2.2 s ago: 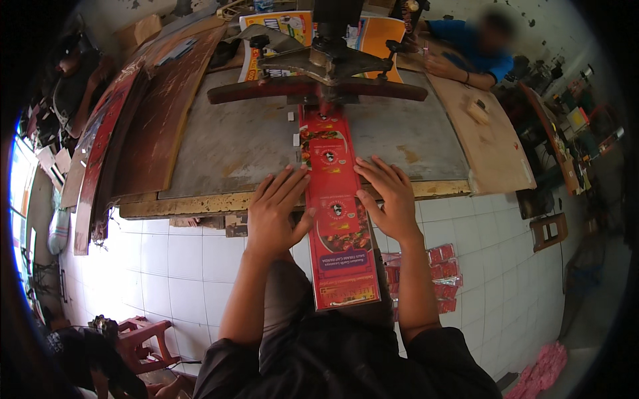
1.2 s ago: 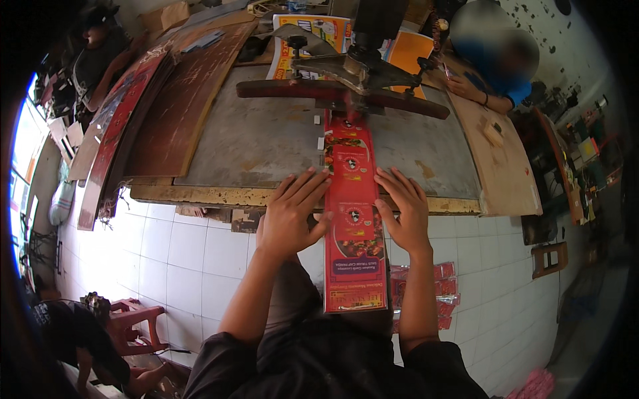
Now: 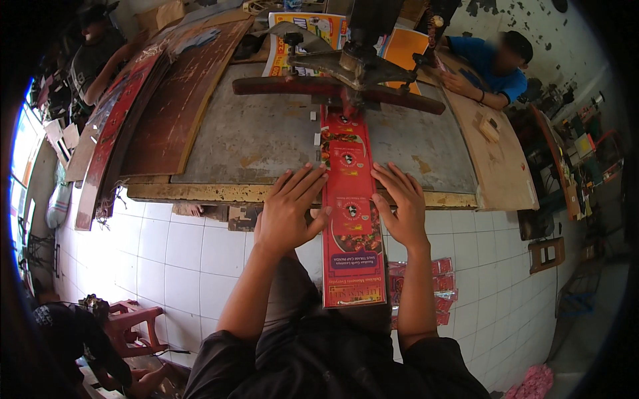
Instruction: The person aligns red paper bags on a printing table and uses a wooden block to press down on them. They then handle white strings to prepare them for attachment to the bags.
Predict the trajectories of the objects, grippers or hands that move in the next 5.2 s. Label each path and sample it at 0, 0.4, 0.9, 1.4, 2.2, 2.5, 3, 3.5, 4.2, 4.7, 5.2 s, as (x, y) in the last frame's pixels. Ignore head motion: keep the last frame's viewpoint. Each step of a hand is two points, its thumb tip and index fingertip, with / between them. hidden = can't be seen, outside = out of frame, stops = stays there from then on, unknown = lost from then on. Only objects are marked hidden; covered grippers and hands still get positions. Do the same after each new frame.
small wooden block: (488, 129) (488, 129) (488, 129) (488, 129) (488, 129) (488, 129) (492, 129) (509, 125) stops
small pink tube: (439, 66) (439, 66) (439, 66) (439, 66) (439, 66) (439, 66) (439, 66) (439, 66) (457, 86) (464, 90) (450, 90)
left hand: (324, 208)/(325, 175) (325, 208)/(324, 176) (320, 205)/(324, 174) (313, 194)/(322, 172) (312, 197)/(321, 175) (306, 198)/(316, 177) (301, 197)/(306, 180) (301, 198)/(306, 180) (305, 202)/(307, 184) (387, 135)/(394, 118) (451, 96)/(451, 84)

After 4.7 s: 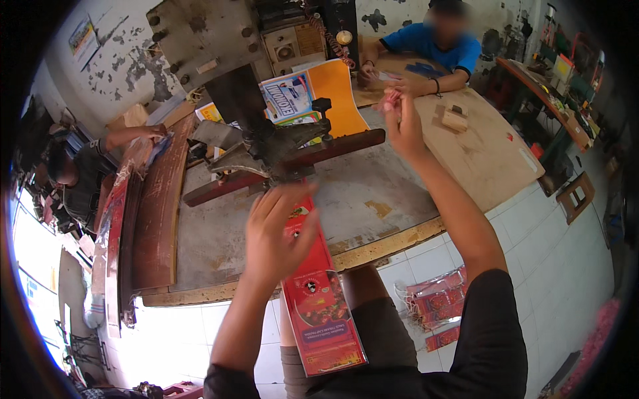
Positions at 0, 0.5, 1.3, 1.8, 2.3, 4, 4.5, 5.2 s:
small pink tube: (390, 100) (369, 113) (359, 114) (364, 115) (364, 121) stops
left hand: (305, 212)/(304, 191) (369, 122)/(362, 109) (355, 116)/(351, 109) (347, 109)/(352, 105) (351, 110)/(360, 106) (352, 110)/(351, 108) (349, 110)/(349, 105) (349, 116)/(345, 110)
right hand: (379, 106)/(382, 94) (366, 124)/(368, 105) (364, 127)/(367, 109) (362, 135)/(369, 116) (380, 132)/(361, 134) (349, 143)/(370, 128) (356, 133)/(367, 116) (353, 135)/(369, 123)

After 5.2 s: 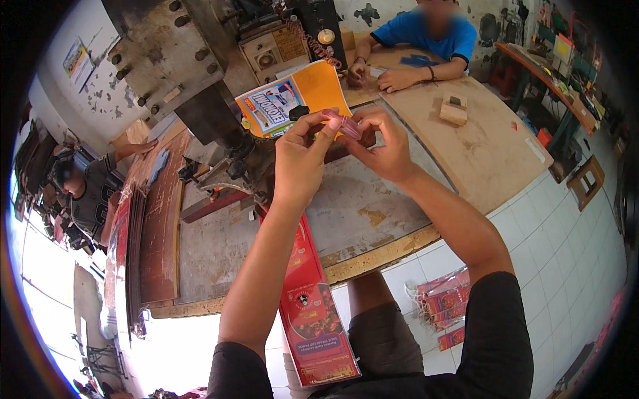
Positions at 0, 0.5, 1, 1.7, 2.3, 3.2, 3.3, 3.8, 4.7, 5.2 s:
small pink tube: (344, 125) (346, 126) (349, 135) (394, 101) (364, 82) (351, 86) stops
left hand: (336, 121)/(333, 114) (339, 129)/(332, 121) (350, 141)/(338, 130) (232, 275)/(224, 262) (225, 314)/(216, 295) (225, 306)/(219, 289) (227, 305)/(220, 288) (233, 309)/(217, 295) (281, 291)/(283, 277) (283, 292)/(285, 275)
right hand: (345, 140)/(359, 126) (348, 140)/(348, 112) (344, 144)/(349, 122) (387, 104)/(394, 98) (364, 90)/(370, 88) (431, 126)/(438, 103) (436, 126)/(447, 104) (434, 125)/(448, 104) (438, 125)/(454, 106) (449, 122)/(455, 105)

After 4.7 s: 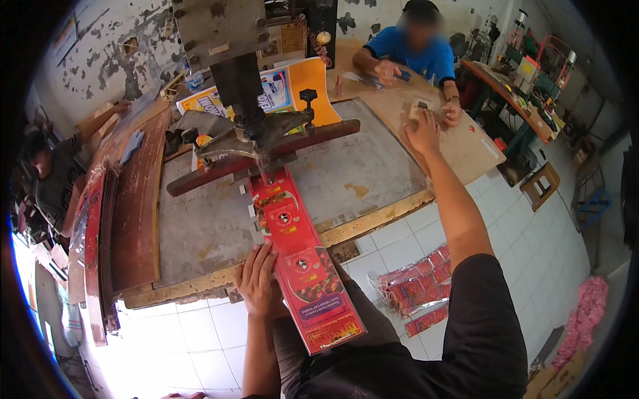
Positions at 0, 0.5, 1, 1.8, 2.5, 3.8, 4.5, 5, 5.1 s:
small wooden block: (420, 112) (421, 113) (403, 148) (304, 280) (305, 277) (306, 276) (305, 276) (317, 271) (324, 264)
left hand: (270, 265)/(272, 250) (273, 266)/(275, 247) (274, 273)/(271, 248) (335, 304)/(321, 270) (339, 297)/(326, 260) (340, 299)/(324, 262) (339, 299)/(321, 266) (263, 286)/(257, 260) (278, 280)/(276, 256)
right hand: (405, 124)/(420, 109) (415, 123)/(421, 109) (404, 168)/(405, 150) (333, 315)/(321, 298) (334, 313)/(324, 297) (334, 314)/(324, 296) (333, 316)/(320, 298) (337, 308)/(325, 289) (341, 303)/(332, 282)

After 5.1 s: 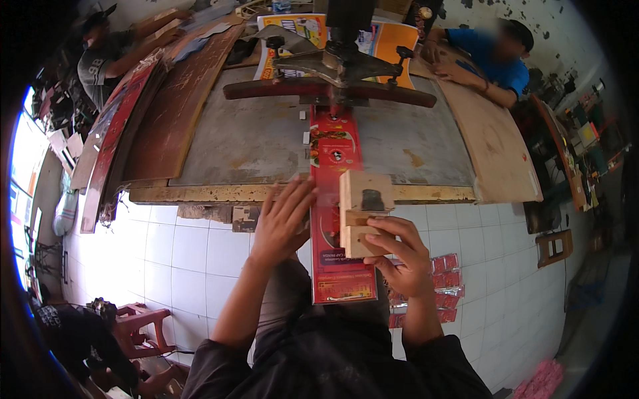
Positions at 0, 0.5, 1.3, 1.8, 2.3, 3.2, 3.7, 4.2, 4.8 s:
small wooden block: (366, 213) (365, 206) (335, 124) stops
left hand: (303, 218)/(312, 192) (313, 203)/(321, 182) (313, 203)/(320, 181) (312, 203)/(320, 185) (313, 204)/(321, 186) (312, 206)/(319, 184) (315, 207)/(318, 183) (310, 207)/(320, 183) (319, 208)/(322, 184)
right hand: (363, 262)/(367, 235) (362, 254)/(366, 227) (336, 148)/(334, 127) (336, 150)/(333, 130) (340, 148)/(336, 131) (365, 140)/(360, 122) (363, 139)/(359, 123) (364, 138)/(360, 122) (367, 131)/(365, 123)

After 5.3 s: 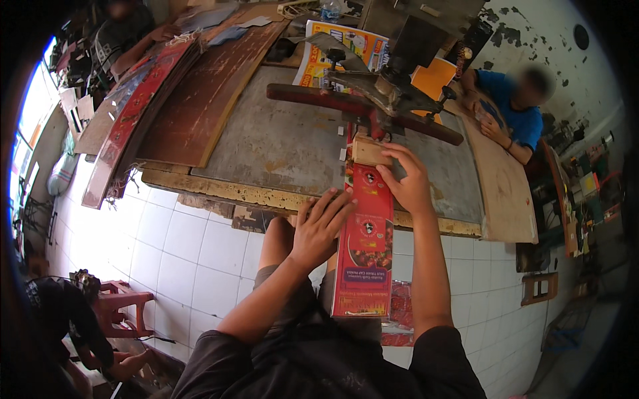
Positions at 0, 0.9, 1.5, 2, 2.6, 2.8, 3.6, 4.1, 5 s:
small wooden block: (371, 151) (485, 192) (499, 159) stops
left hand: (342, 224)/(351, 202) (264, 209)/(245, 191) (259, 207)/(241, 194) stops
right hand: (380, 167)/(386, 153) (485, 206)/(490, 201) (494, 174)/(503, 163) (496, 172)/(507, 166) stops

